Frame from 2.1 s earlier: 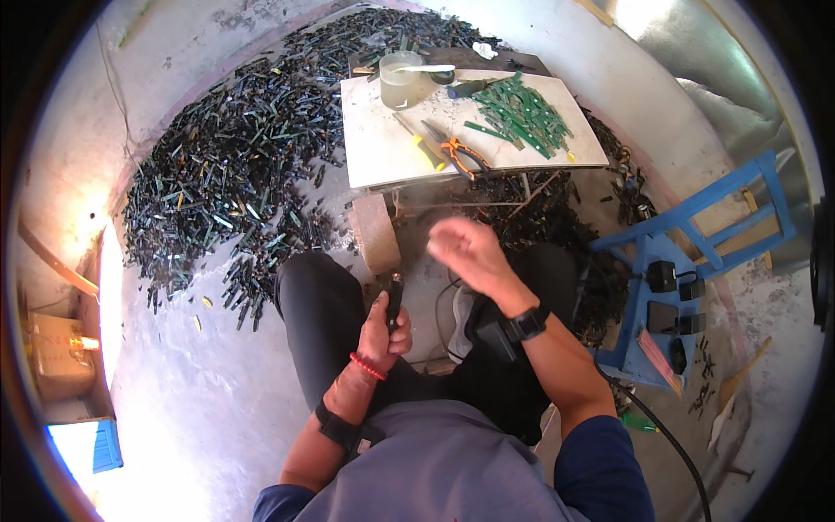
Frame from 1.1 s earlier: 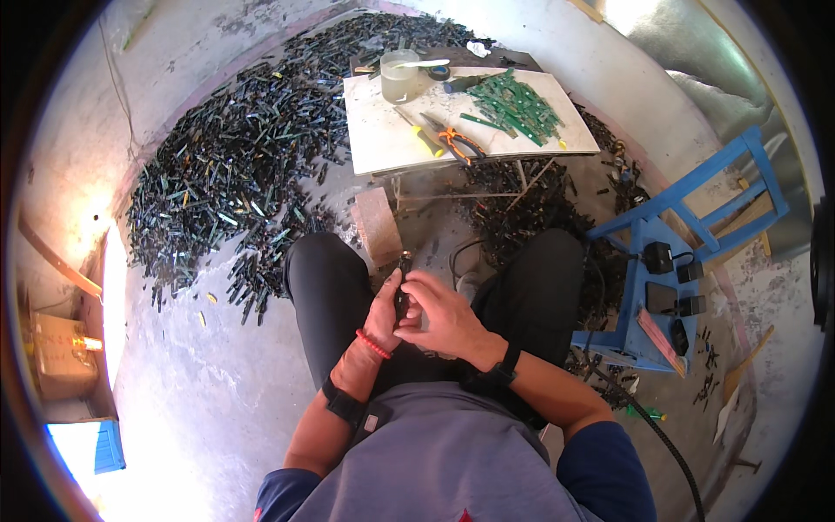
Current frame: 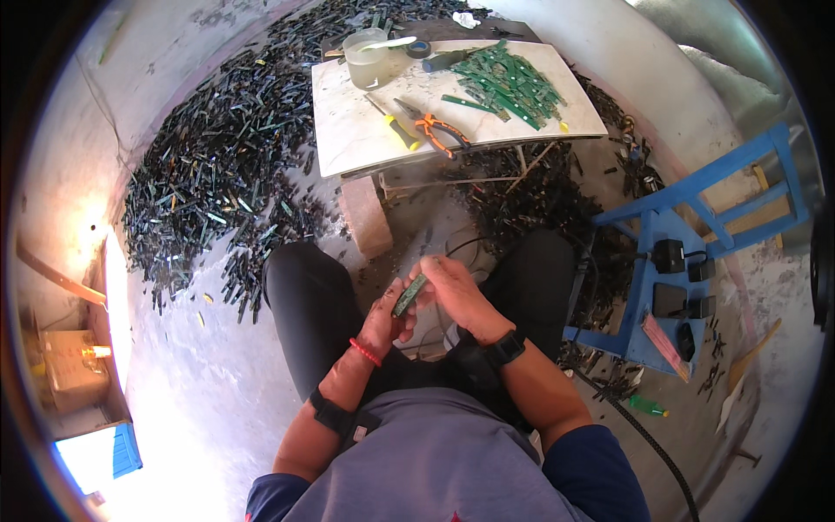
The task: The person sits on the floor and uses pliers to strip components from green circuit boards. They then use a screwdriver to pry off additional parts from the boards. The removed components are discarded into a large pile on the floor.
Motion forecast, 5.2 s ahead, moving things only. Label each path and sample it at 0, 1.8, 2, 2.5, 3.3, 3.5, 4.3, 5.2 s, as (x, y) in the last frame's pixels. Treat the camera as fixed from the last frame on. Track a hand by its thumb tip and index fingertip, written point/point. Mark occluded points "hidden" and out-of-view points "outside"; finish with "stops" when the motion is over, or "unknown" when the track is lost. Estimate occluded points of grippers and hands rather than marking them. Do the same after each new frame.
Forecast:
left hand: (390, 278)/(412, 299) (392, 282)/(398, 318) (393, 282)/(401, 318) (393, 289)/(395, 326) (385, 282)/(395, 319) (381, 276)/(395, 311) (376, 271)/(389, 298) (394, 283)/(400, 305)
right hand: (428, 260)/(415, 277) (430, 272)/(414, 270) (429, 273)/(414, 270) (427, 274)/(410, 271) (421, 268)/(409, 268) (426, 264)/(417, 264) (428, 269)/(421, 270) (433, 263)/(428, 265)

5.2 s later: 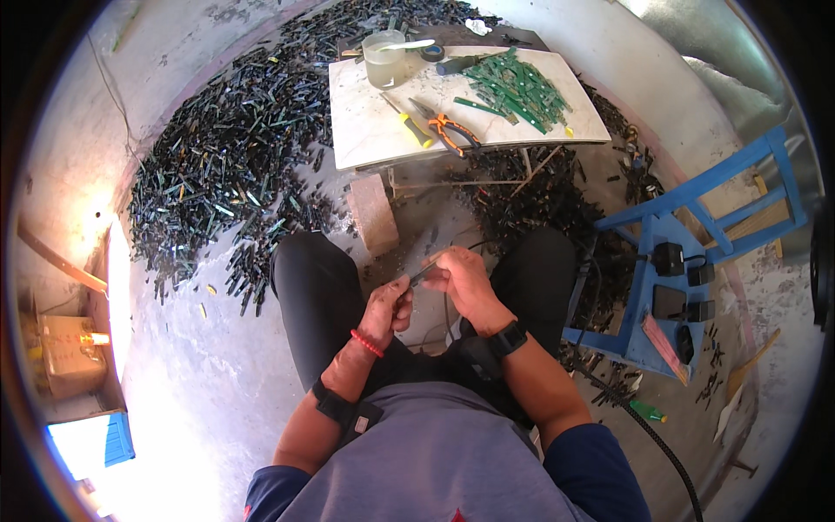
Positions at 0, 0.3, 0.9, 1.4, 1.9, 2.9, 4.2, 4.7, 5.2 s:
narrow green circuit board with black casing: (417, 279) (417, 277) (412, 272) (413, 269) (405, 268) (412, 269) (424, 277) (430, 281) (419, 257)
yellow-handled screwdriver: (407, 120) (407, 120) (407, 120) (407, 120) (411, 120) (465, 298) (465, 299) (473, 304) (466, 290)
left hand: (402, 276)/(407, 298) (403, 274)/(408, 296) (394, 275)/(403, 299) (392, 272)/(404, 297) (386, 272)/(398, 295) (397, 271)/(406, 295) (417, 284)/(416, 305) (425, 293)/(418, 312) (414, 272)/(412, 293)
right hand: (441, 257)/(436, 260) (455, 230)/(459, 216) (455, 158)/(459, 146) (445, 156)/(458, 143) (423, 139)/(433, 133) (483, 313)/(488, 298) (482, 312)/(480, 294) (490, 315)/(484, 298) (486, 299)/(480, 280)

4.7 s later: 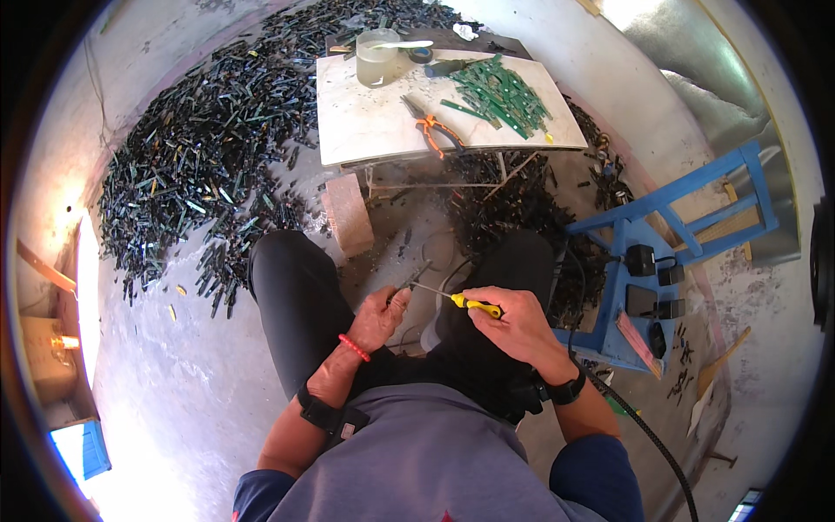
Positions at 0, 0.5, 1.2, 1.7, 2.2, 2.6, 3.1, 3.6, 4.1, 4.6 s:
narrow green circuit board with black casing: (412, 281) (402, 256) (389, 173) (390, 153) (389, 151) (396, 153) stops
yellow-handled screwdriver: (462, 301) (457, 287) (436, 156) (429, 150) (420, 146) (420, 141) (421, 138) (418, 133) (410, 130) (427, 139)
left hand: (408, 292)/(400, 312) (397, 271)/(395, 293) (385, 179)/(389, 204) (380, 160)/(390, 189) (381, 156)/(389, 184) (390, 160)/(394, 187) (394, 166)/(396, 191) stops
right hand: (476, 313)/(470, 296) (474, 296)/(467, 278) (449, 161)/(450, 155) (442, 154)/(443, 149) (434, 150)/(436, 146) (432, 144)/(435, 142) (433, 137)/(436, 138) (431, 130)/(435, 130) (419, 118)/(429, 123) (440, 134)/(437, 141)

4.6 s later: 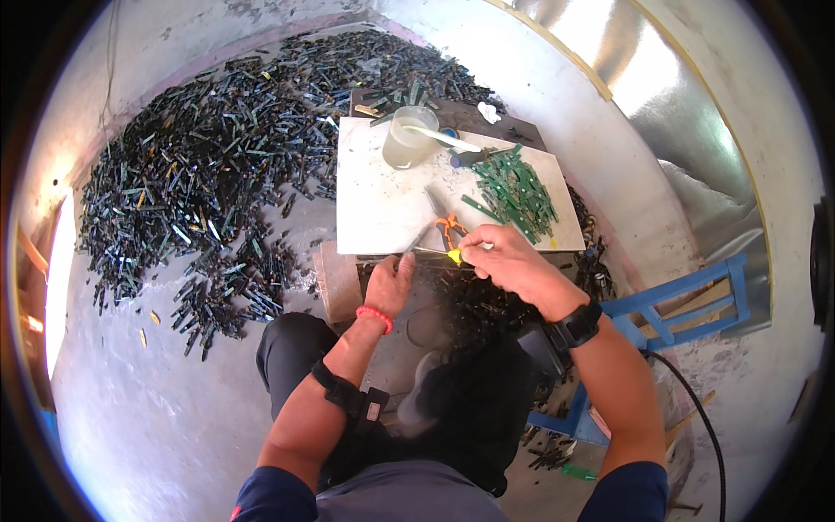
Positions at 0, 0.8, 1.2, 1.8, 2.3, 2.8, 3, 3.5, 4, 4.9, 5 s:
narrow green circuit board with black casing: (412, 245) (414, 248) (410, 254) (402, 251) (395, 249) (388, 247) (391, 247) (392, 242) (390, 239) (394, 248) (396, 247)
yellow-handled screwdriver: (457, 254) (449, 274) (455, 275) (447, 281) (435, 282) (427, 278) (429, 279) (421, 281) (423, 275) (425, 283) (423, 285)
left hand: (412, 256)/(406, 276) (420, 266)/(409, 280) (414, 271)/(401, 282) (408, 268)/(392, 282) (403, 270)/(389, 283) (398, 267)/(384, 280) (397, 265)/(391, 285) (395, 259)/(397, 282) (383, 254)/(394, 277) (398, 265)/(394, 284) (398, 266)/(394, 284)
right hand: (469, 251)/(463, 254) (460, 288)/(463, 279) (460, 273)/(458, 267) (462, 279)/(449, 279) (442, 293)/(442, 276) (436, 288)/(436, 272) (438, 283)/(436, 269) (426, 300)/(425, 273) (422, 298)/(422, 275) (428, 292)/(424, 281) (427, 295)/(426, 280)

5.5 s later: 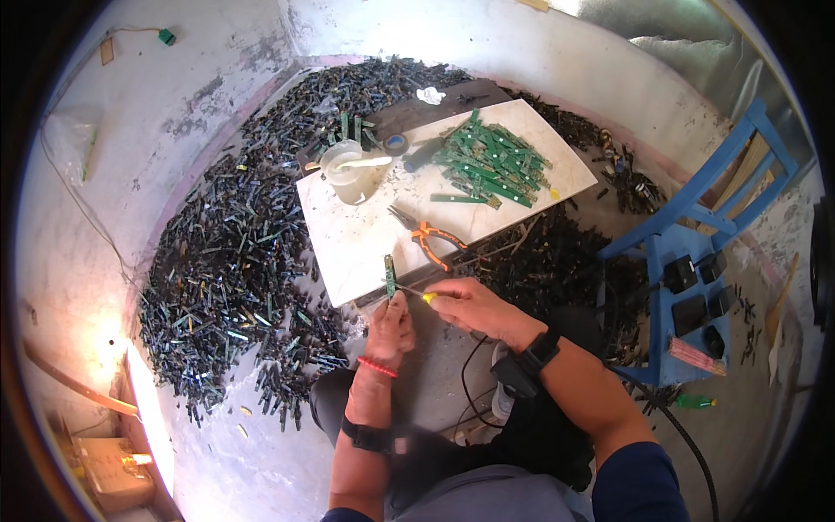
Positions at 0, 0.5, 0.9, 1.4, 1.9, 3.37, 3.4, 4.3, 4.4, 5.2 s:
narrow green circuit board with black casing: (390, 278) (380, 280) (389, 288) (397, 348) (421, 371) (416, 368) (419, 368) (442, 377) (442, 378) (403, 368)
yellow-handled screwdriver: (429, 298) (422, 291) (457, 243) (458, 297) (443, 327) (459, 360) (459, 357) (455, 351) (453, 350) (462, 388)
left hand: (398, 293)/(402, 313) (388, 297)/(393, 317) (406, 322)/(403, 334) (401, 367)/(411, 383) (405, 364)/(424, 391) (411, 359)/(428, 369) (415, 360)/(431, 370) (442, 404)/(443, 373) (444, 397)/(443, 375) (391, 359)/(407, 385)
right hand: (435, 304)/(425, 302) (432, 296)/(425, 284) (466, 257)/(465, 248) (446, 311)/(451, 312) (432, 345)/(435, 338) (434, 372)/(435, 368) (436, 366)/(436, 363) (442, 366)/(456, 365) (441, 366)/(456, 364) (459, 378)/(454, 386)

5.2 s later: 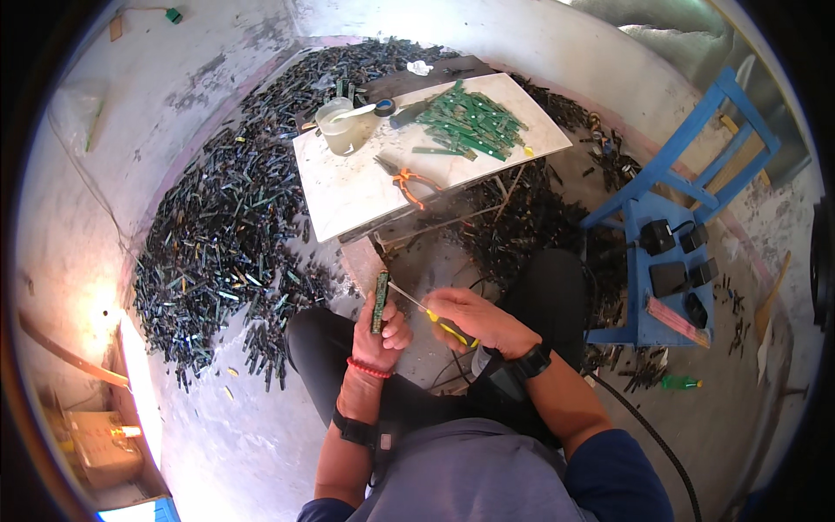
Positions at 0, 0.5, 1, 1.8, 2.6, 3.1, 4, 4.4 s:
narrow green circuit board with black casing: (380, 301) (378, 300) (378, 299) (377, 294) (376, 296) (380, 295) (379, 282) (378, 276)
yellow-handled screwdriver: (434, 317) (432, 315) (423, 313) (415, 305) (412, 307) (411, 304) (418, 316) (409, 288)
right hand: (431, 305)/(427, 317) (430, 306)/(421, 315) (425, 303)/(413, 311) (418, 307)/(409, 297) (414, 312)/(411, 296) (413, 308)/(406, 291) (422, 312)/(406, 299) (416, 292)/(406, 269)

